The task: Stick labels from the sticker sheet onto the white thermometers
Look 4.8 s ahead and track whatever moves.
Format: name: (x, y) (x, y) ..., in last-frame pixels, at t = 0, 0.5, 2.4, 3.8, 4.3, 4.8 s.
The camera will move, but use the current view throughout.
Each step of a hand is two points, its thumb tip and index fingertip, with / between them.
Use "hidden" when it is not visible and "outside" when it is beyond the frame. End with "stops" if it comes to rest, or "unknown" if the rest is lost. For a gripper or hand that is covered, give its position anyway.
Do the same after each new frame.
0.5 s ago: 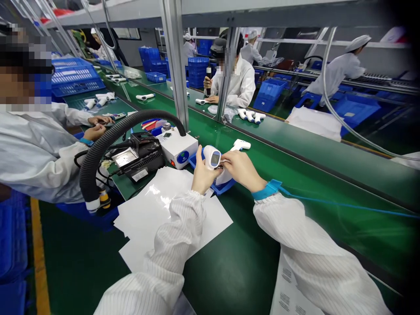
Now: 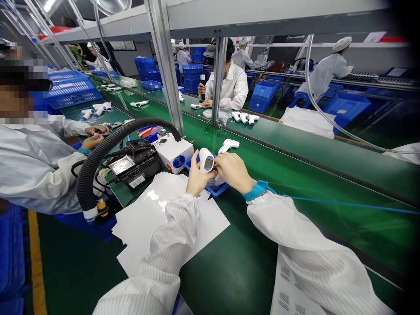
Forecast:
white infrared thermometer: (206, 163) (206, 162) (227, 190) hidden hidden (215, 280)
white wiping cloth: (219, 179) (218, 178) (248, 175) (256, 210) stops
left hand: (218, 173)/(199, 151) (217, 172)/(199, 150) (234, 199)/(222, 159) unknown
right hand: (218, 165)/(216, 169) (218, 164)/(216, 168) (260, 169)/(249, 165) (176, 235)/(176, 211) outside/(326, 308) outside/(319, 310)

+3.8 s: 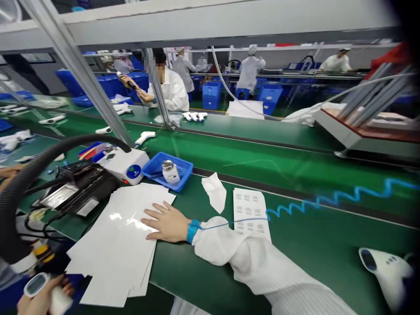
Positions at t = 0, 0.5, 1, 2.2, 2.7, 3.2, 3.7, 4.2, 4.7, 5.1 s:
white infrared thermometer: hidden hidden (178, 254) (250, 234) (250, 234) (251, 234) (250, 235) (251, 234) (258, 228) (245, 208)
stack of glossy white backing sheets: (123, 238) (159, 224) stops
small clear printed label: hidden hidden (268, 246) (252, 219) (253, 220) (253, 220) (252, 219) (251, 219) (259, 217) (239, 197)
right hand: (144, 240)/(140, 220) (271, 239)/(263, 235) (269, 246)/(265, 240) (257, 218)/(257, 221) (257, 215)/(256, 218) (257, 215)/(255, 217) (257, 216)/(256, 216) (253, 214)/(252, 211) (255, 221)/(251, 201) (252, 226)/(248, 216)

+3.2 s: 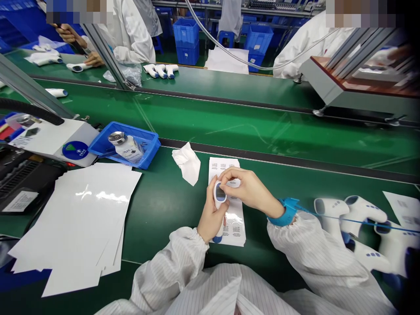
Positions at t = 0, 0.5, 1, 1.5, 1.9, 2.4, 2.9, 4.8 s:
white infrared thermometer: (220, 204) (219, 205) (219, 205) (223, 201) (213, 181) (212, 114) stops
white infrared thermometer: (371, 259) (371, 259) (371, 259) (371, 259) (371, 259) (371, 259) (398, 272) (1, 308)
small clear printed label: (220, 192) (220, 191) (220, 190) (225, 189) (206, 170) hidden hidden hidden
left hand: (227, 199)/(216, 176) (222, 195)/(214, 178) (220, 188)/(218, 178) (232, 210)/(223, 175) (221, 181)/(203, 158) (228, 191)/(223, 182) (242, 207)/(235, 187) outside
right hand: (225, 186)/(223, 189) (225, 186)/(223, 188) (221, 185)/(221, 183) (220, 194)/(218, 173) (217, 199)/(216, 188) (280, 172)/(286, 160) (356, 266)/(369, 268) unknown

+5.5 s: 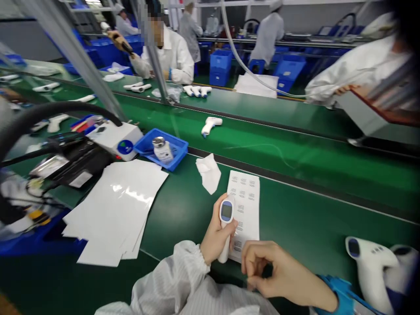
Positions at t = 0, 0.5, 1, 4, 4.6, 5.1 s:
white infrared thermometer: (226, 225) (244, 221) (235, 216) hidden hidden (70, 251)
small clear printed label: (244, 282) (248, 243) (251, 249) hidden hidden hidden
left hand: (238, 220)/(226, 196) (256, 217)/(245, 194) (243, 198)/(241, 193) unknown
right hand: (252, 283)/(256, 282) (254, 244)/(258, 245) (259, 253)/(263, 255) unknown

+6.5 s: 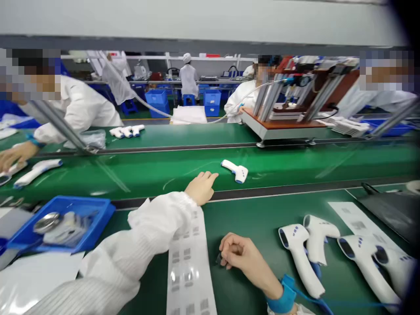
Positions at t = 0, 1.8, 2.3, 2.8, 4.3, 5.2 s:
white infrared thermometer: (236, 171) outside hidden outside (187, 272) (187, 274)
small clear printed label: (219, 258) (190, 303) (187, 313) outside (179, 260) (180, 260)
left hand: (210, 190)/(220, 178) (84, 312)/(54, 291) unknown
right hand: (219, 256)/(227, 257) (196, 302)/(205, 313) unknown

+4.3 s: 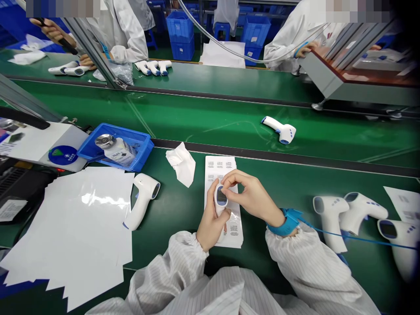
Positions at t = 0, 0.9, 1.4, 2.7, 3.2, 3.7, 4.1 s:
white infrared thermometer: (221, 206) (221, 207) (221, 207) (212, 190) (220, 209) stops
left hand: (230, 208)/(218, 179) (229, 207)/(216, 179) (224, 199)/(217, 179) (217, 193)/(216, 180) (227, 201)/(219, 178) (226, 218)/(219, 179) (226, 215)/(216, 178)
right hand: (225, 189)/(225, 192) (226, 189)/(225, 191) (226, 189)/(226, 191) (226, 196)/(229, 201) (227, 195)/(230, 183) (214, 201)/(213, 186) (225, 181)/(213, 181)

